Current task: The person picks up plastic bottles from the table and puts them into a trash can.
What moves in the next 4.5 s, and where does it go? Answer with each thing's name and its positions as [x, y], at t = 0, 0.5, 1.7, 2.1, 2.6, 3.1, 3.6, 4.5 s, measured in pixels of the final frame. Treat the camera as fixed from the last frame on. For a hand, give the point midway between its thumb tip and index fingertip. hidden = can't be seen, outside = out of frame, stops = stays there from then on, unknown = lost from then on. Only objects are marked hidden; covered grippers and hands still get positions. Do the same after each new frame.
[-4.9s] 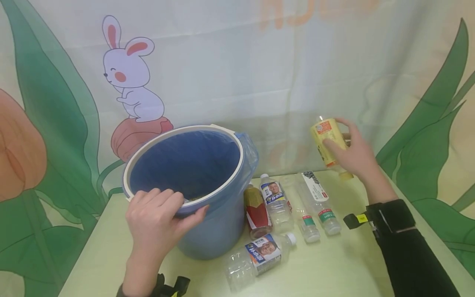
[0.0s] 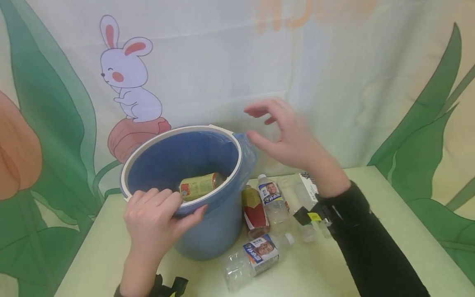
clear bottle with black-and-white label: [310, 192] [310, 192] [315, 197] [316, 198] [320, 198] [323, 193] [326, 193] [333, 191]
right hand: [241, 127] [293, 148] [296, 177] [295, 179] [300, 180] [306, 181] [310, 181] [316, 177]

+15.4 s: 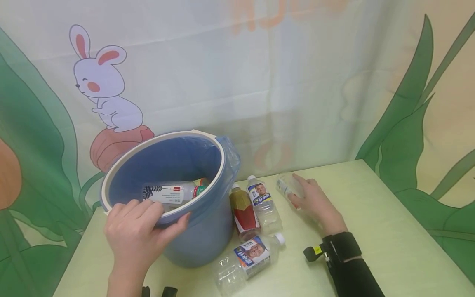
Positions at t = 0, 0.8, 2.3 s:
clear bottle with red-and-white label: [294, 198] [304, 190] hidden
right hand: [281, 180] [291, 173] unknown

